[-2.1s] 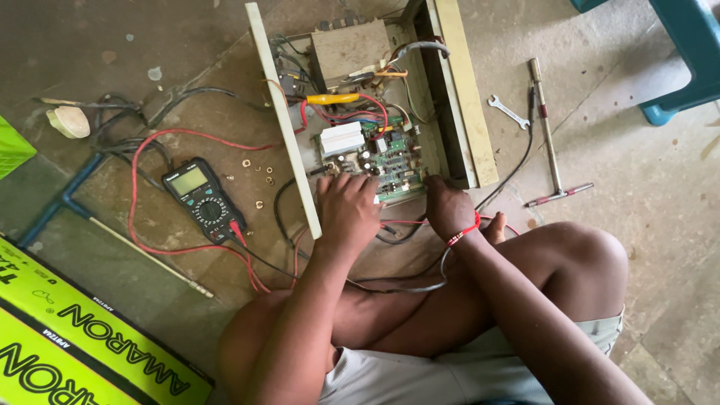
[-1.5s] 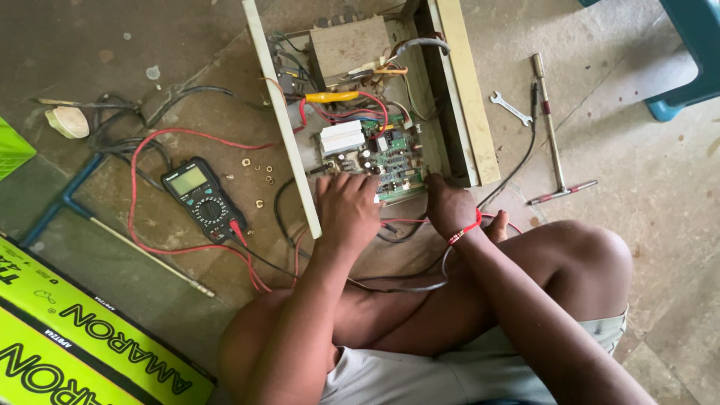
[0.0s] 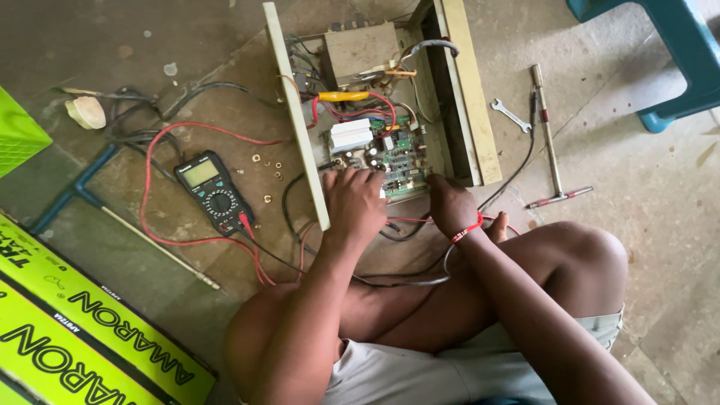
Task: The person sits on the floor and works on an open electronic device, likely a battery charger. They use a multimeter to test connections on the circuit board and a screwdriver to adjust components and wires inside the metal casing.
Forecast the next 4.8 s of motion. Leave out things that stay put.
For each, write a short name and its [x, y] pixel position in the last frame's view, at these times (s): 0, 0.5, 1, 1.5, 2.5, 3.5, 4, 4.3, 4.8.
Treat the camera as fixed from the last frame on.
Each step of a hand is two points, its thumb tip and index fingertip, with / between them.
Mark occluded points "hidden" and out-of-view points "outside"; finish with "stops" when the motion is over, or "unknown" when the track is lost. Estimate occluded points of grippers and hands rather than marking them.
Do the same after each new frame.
left hand: [384, 195]/[383, 179] [384, 196]/[381, 177] [384, 195]/[382, 180] [383, 195]/[380, 177] [386, 193]/[382, 175] [392, 193]/[390, 166] stops
right hand: [435, 187]/[428, 179] [433, 186]/[430, 179] [436, 188]/[431, 180] [434, 188]/[431, 179] [433, 185]/[432, 177] [441, 185]/[441, 178] [438, 186]/[438, 179] [463, 205]/[456, 183] [535, 163]/[532, 159]

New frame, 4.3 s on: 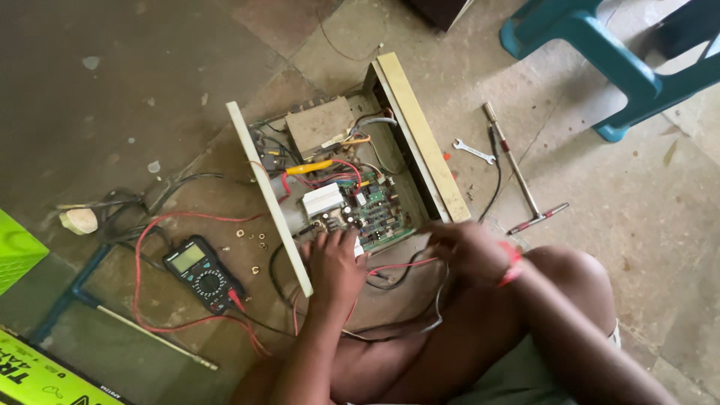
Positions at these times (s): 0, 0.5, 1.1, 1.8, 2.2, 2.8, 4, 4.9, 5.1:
small metal screw: hidden hidden hidden [379, 241] [441, 142] [441, 130] hidden hidden hidden
left hand: [365, 254]/[356, 232] [365, 256]/[360, 231] [364, 256]/[354, 230] [357, 253]/[346, 237] [356, 254]/[347, 237] [359, 249]/[345, 231] [363, 266]/[344, 241] stops
right hand: [434, 251]/[423, 231] [494, 192]/[490, 189] [474, 188]/[460, 185] [387, 240]/[383, 241] [456, 143]/[451, 139] [447, 132]/[445, 125] [381, 145]/[386, 140] [385, 146]/[390, 144] [382, 148]/[389, 147]

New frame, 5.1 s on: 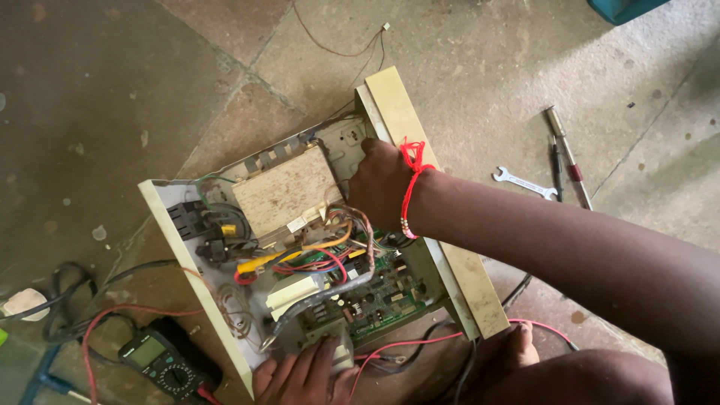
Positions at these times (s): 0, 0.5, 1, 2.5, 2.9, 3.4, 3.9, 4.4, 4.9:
left hand: [352, 370]/[328, 337] [349, 372]/[326, 339] [333, 378]/[316, 364] [326, 378]/[317, 363] [311, 382]/[312, 374] [307, 380]/[310, 371] [330, 377]/[311, 343] [331, 388]/[310, 365] [342, 384]/[322, 344]
right hand: [380, 213]/[389, 210] [367, 218]/[374, 215] [376, 226]/[380, 222] [387, 224]/[391, 216] [383, 224]/[389, 218] [390, 225]/[398, 220] [378, 221]/[387, 217] [369, 257]/[361, 245] [343, 240]/[333, 223]

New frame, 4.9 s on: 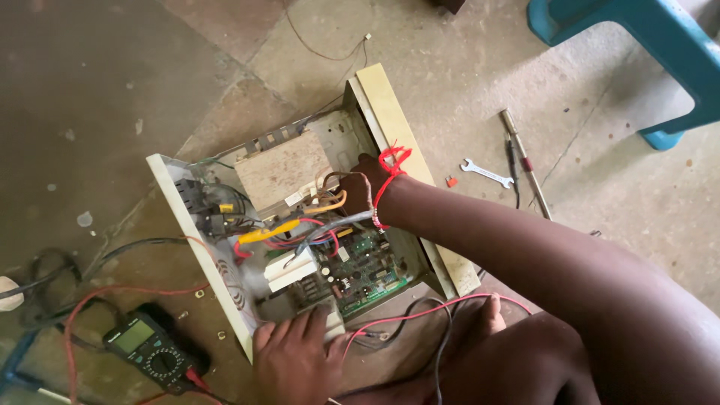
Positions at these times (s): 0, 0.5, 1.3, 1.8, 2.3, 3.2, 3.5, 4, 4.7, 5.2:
left hand: [346, 339]/[326, 303] [339, 348]/[330, 301] [332, 342]/[323, 306] [326, 338]/[324, 323] [320, 341]/[319, 312] [321, 338]/[320, 310] [323, 336]/[321, 305] [321, 337]/[319, 307] [322, 338]/[322, 321] [320, 338]/[318, 320]
right hand: [343, 203]/[332, 189] [343, 199]/[332, 186] [338, 200]/[328, 189] [390, 205]/[381, 197] [389, 198]/[384, 191] [390, 202]/[386, 195] [389, 204]/[386, 196] [389, 204]/[386, 196] [384, 203]/[383, 196] [379, 205]/[379, 197]

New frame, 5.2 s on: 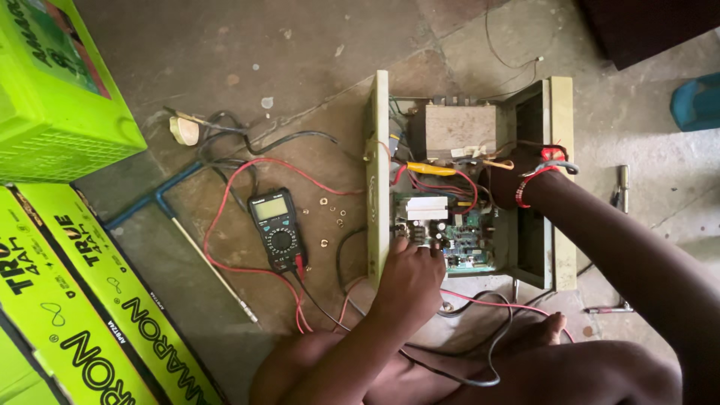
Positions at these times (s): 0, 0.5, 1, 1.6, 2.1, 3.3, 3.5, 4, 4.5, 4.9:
left hand: [430, 273]/[431, 259] [429, 277]/[430, 274] [429, 275]/[428, 276] [430, 273]/[432, 270] [433, 272]/[433, 274] [435, 270]/[439, 256] [431, 276]/[438, 262] [445, 276]/[445, 257] [298, 276]/[288, 270] [368, 362]/[380, 362]
right hand: [512, 203]/[511, 199] [511, 202]/[511, 198] [511, 202]/[511, 198] [511, 202]/[513, 198] [510, 202]/[512, 198] [548, 198]/[522, 178] [636, 206]/[621, 199] [633, 297]/[628, 291] [653, 308]/[637, 297] [522, 308]/[521, 304]

